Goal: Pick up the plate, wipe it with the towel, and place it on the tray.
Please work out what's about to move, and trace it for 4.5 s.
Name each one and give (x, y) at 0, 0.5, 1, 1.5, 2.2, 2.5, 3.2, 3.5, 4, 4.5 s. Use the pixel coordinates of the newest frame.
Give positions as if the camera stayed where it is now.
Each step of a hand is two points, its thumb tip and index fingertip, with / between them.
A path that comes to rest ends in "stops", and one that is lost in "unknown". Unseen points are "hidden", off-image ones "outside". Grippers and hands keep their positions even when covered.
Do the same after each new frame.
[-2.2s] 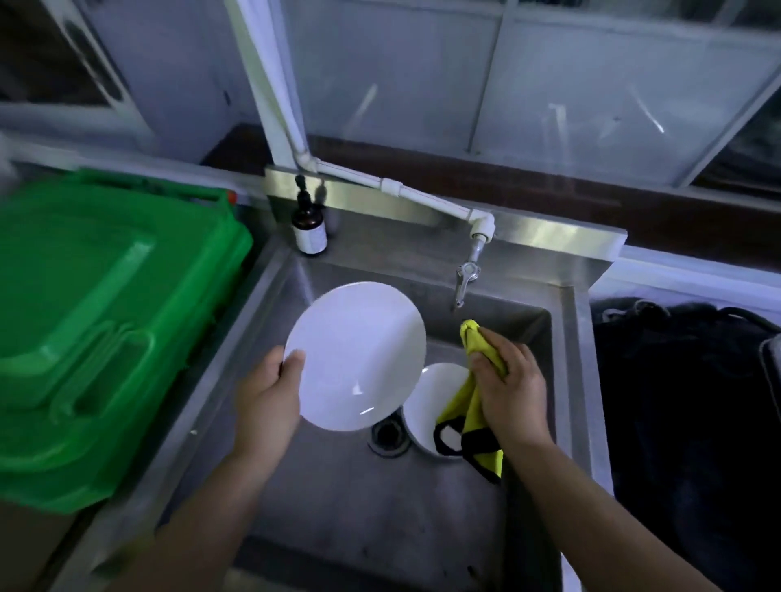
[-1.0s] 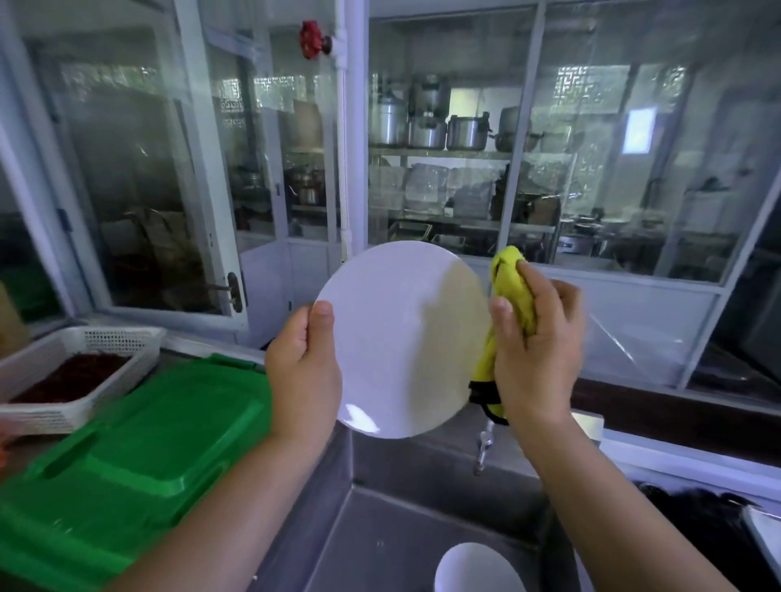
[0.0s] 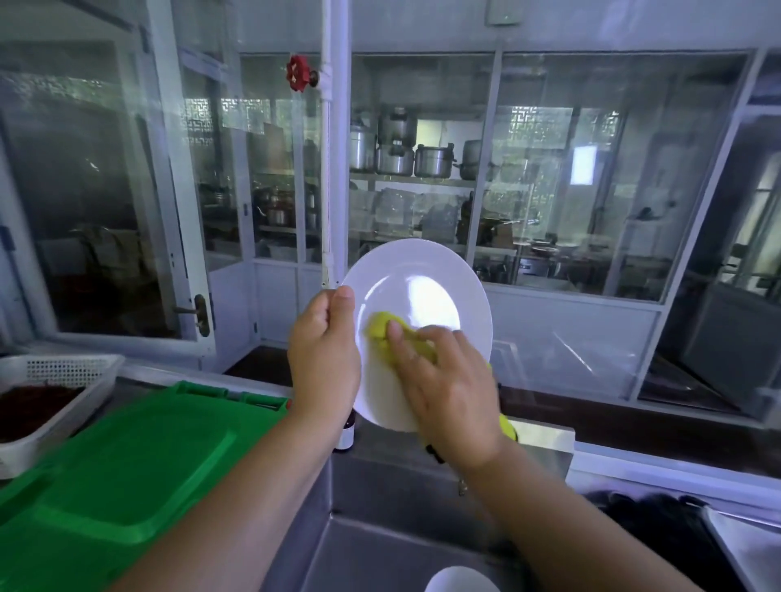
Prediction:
white plate: (412, 334) (418, 315) (412, 323) (411, 330) (444, 344) (439, 352) (465, 366) (464, 337) (473, 385) (465, 351)
yellow towel with black trim: (409, 352) (394, 387) (475, 355) (444, 386) (489, 331) (510, 348) (494, 317) (506, 362) (487, 322) (513, 366)
left hand: (338, 285)/(349, 318) (344, 278)/(356, 314) (338, 276)/(354, 305) (336, 288)/(354, 315) (386, 303)/(399, 344) (381, 330)/(393, 360) (424, 299)/(401, 351) (409, 314)/(406, 357) (432, 312)/(411, 360) (411, 327)/(405, 370)
right hand: (407, 356)/(396, 318) (394, 391)/(380, 355) (476, 347)/(475, 323) (450, 373)/(439, 354) (502, 289)/(518, 250) (505, 292)/(513, 263) (497, 282)/(495, 244) (536, 303)/(545, 283) (479, 295)/(479, 260) (534, 303)/(547, 283)

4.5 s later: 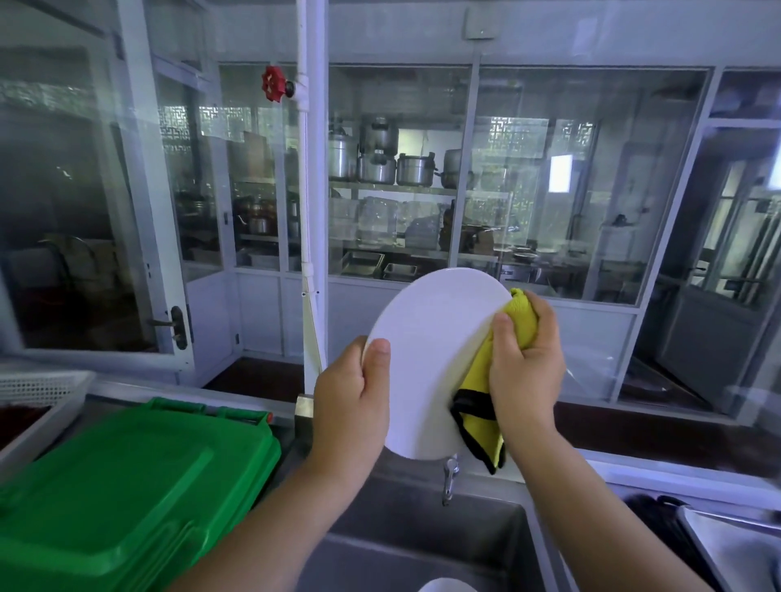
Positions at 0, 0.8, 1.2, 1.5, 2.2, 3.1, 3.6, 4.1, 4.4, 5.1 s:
white plate: (439, 363) (412, 357) (432, 376) (403, 353) (401, 358) (388, 360) (391, 363) (380, 355) (397, 363) (401, 393)
yellow towel with black trim: (488, 376) (491, 364) (428, 349) (407, 403) (470, 390) (411, 381) (440, 382) (440, 406) (408, 361) (438, 382)
left hand: (383, 341)/(379, 384) (344, 311)/(347, 364) (352, 310)/(356, 376) (319, 293)/(334, 348) (310, 305)/(324, 359) (389, 324)/(395, 356) (340, 325)/(354, 344) (334, 310)/(338, 343) (351, 317)/(355, 342) (383, 355)/(349, 388)
right hand: (507, 313)/(520, 292) (482, 342)/(517, 308) (404, 355)/(410, 301) (410, 428)/(386, 388) (469, 383)/(471, 341) (416, 380)/(407, 354) (427, 359)/(440, 325) (438, 392)/(422, 363) (398, 367)/(385, 340) (444, 312)/(430, 278)

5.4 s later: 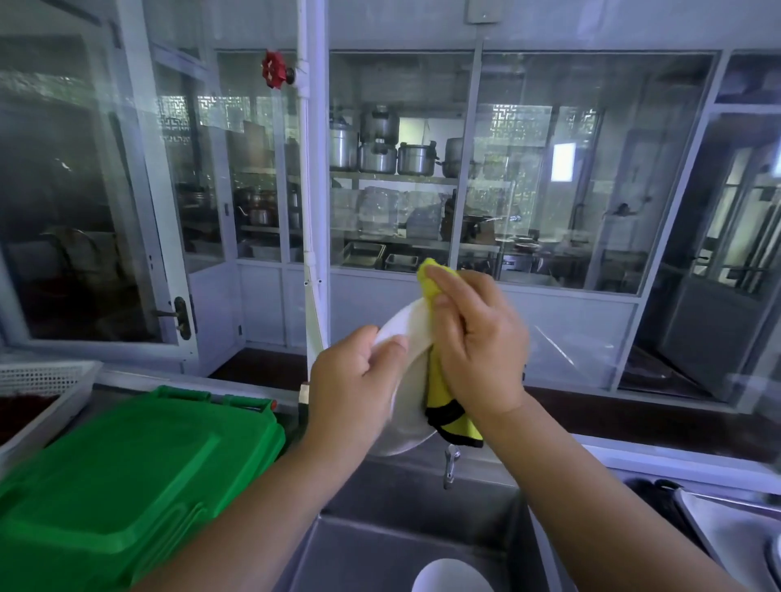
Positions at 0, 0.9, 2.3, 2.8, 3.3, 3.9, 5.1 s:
white plate: (410, 376) (404, 358) (421, 384) (404, 348) (392, 352) (372, 372) (645, 514)
yellow towel with black trim: (442, 360) (476, 379) (446, 347) (468, 385) (394, 383) (410, 345) outside
left hand: (398, 336)/(363, 364) (372, 305)/(369, 324) (404, 324)/(375, 356) (337, 298)/(357, 319) (326, 302)/(338, 329) (310, 309)/(321, 329) (606, 430)/(618, 457)
right hand: (448, 293)/(432, 266) (472, 307)/(483, 280) (427, 310)/(433, 275) (479, 329)/(512, 306) (398, 393)/(388, 360) (407, 309)/(416, 273) outside/(774, 538)

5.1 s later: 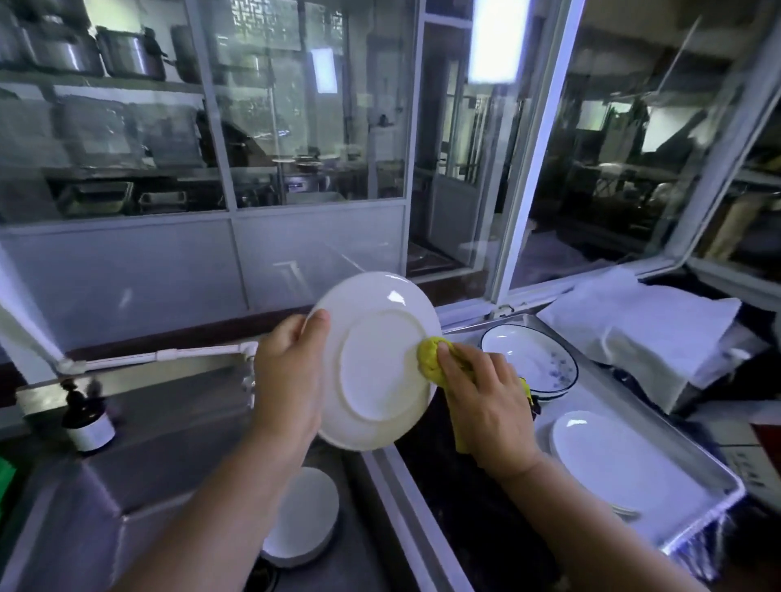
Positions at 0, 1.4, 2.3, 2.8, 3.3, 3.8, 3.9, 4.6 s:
white plate: (373, 361) (618, 429) (603, 455) (609, 450) (609, 450) (609, 450) (609, 450) hidden
yellow towel with black trim: (448, 376) (758, 468) (728, 475) (635, 437) (615, 463) (446, 415) (390, 414) (313, 468)
left hand: (320, 305)/(333, 325) (628, 444)/(642, 441) (626, 522)/(624, 494) (571, 454)/(566, 455) (527, 459)/(522, 464) (364, 483)/(367, 478) (320, 487)/(319, 481) (257, 523)/(251, 534)
right hand: (453, 383)/(444, 340) (757, 452)/(768, 424) (723, 464)/(730, 432) (604, 439)/(602, 425) (587, 474)/(573, 453) (444, 414)/(434, 393) (387, 411)/(380, 393) (307, 465)/(308, 443)

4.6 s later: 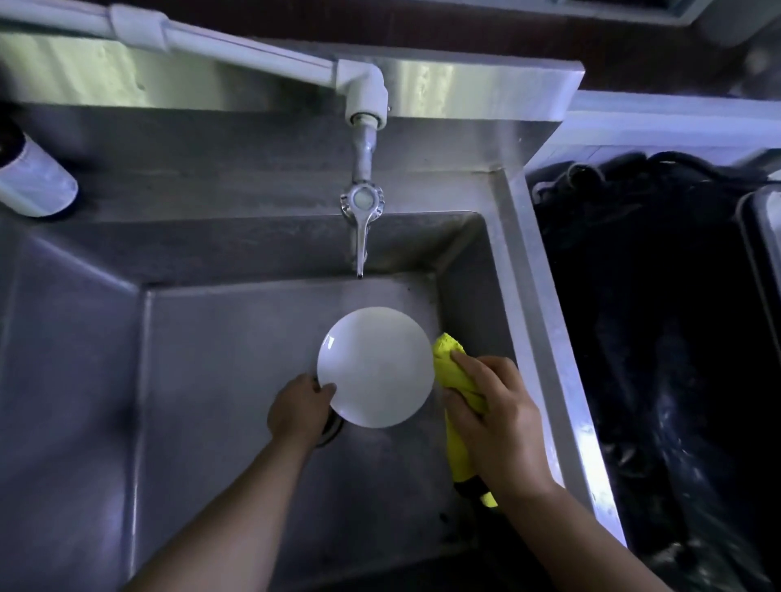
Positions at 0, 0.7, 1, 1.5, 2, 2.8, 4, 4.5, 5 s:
yellow towel with black trim: (459, 409) (462, 440) (482, 473) outside hidden hidden hidden hidden hidden
white plate: (376, 366) (378, 365) (326, 390) outside hidden hidden hidden hidden hidden
left hand: (330, 383)/(322, 396) (331, 371)/(335, 378) (267, 410)/(275, 433) unknown
right hand: (446, 393)/(452, 351) (449, 418)/(454, 380) (467, 439)/(469, 397) (573, 590)/(629, 559) unknown

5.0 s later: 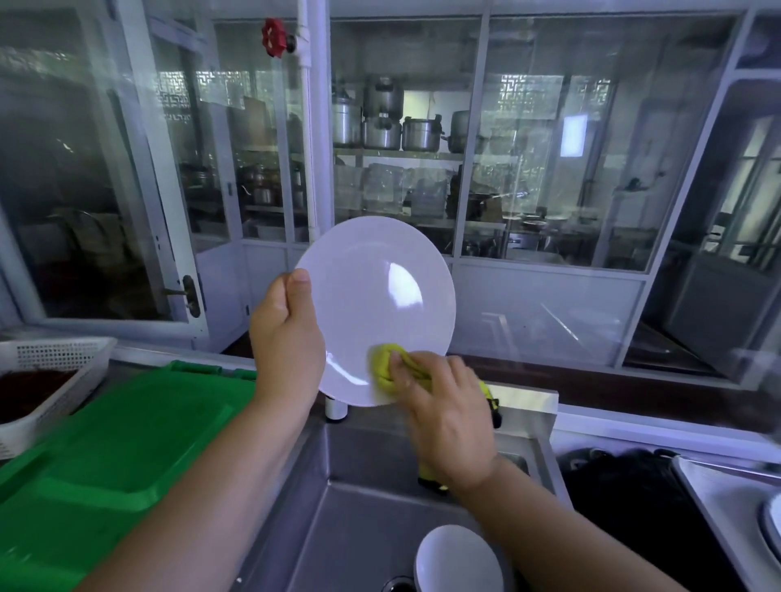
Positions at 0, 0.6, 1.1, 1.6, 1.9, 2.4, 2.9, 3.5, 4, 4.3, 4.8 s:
yellow towel with black trim: (412, 385) (400, 275) (461, 351) (460, 302) (466, 336) (462, 354) (471, 332) (424, 322) (434, 323) (434, 333) (416, 378)
white plate: (375, 311) (404, 357) (399, 340) (428, 378) (425, 346) (411, 370) (421, 354) (431, 360) (421, 332) (424, 340) (413, 325)
left hand: (293, 270)/(320, 293) (340, 296)/(356, 333) (341, 325)/(353, 348) (396, 294)/(373, 339) (376, 292)/(363, 340) (386, 292)/(355, 328) (369, 290)/(350, 336) (363, 287)/(364, 338) (340, 267)/(354, 314) (348, 273)/(355, 323) (334, 278)/(349, 323)
right hand: (409, 385)/(395, 349) (380, 275)/(385, 229) (474, 278)/(482, 251) (439, 286)/(444, 250) (476, 281)/(496, 241) (450, 301)/(464, 262) (470, 297)/(487, 266) (400, 330)/(404, 285) (418, 334)/(425, 288) (432, 346)/(427, 298) (407, 400)/(408, 350)

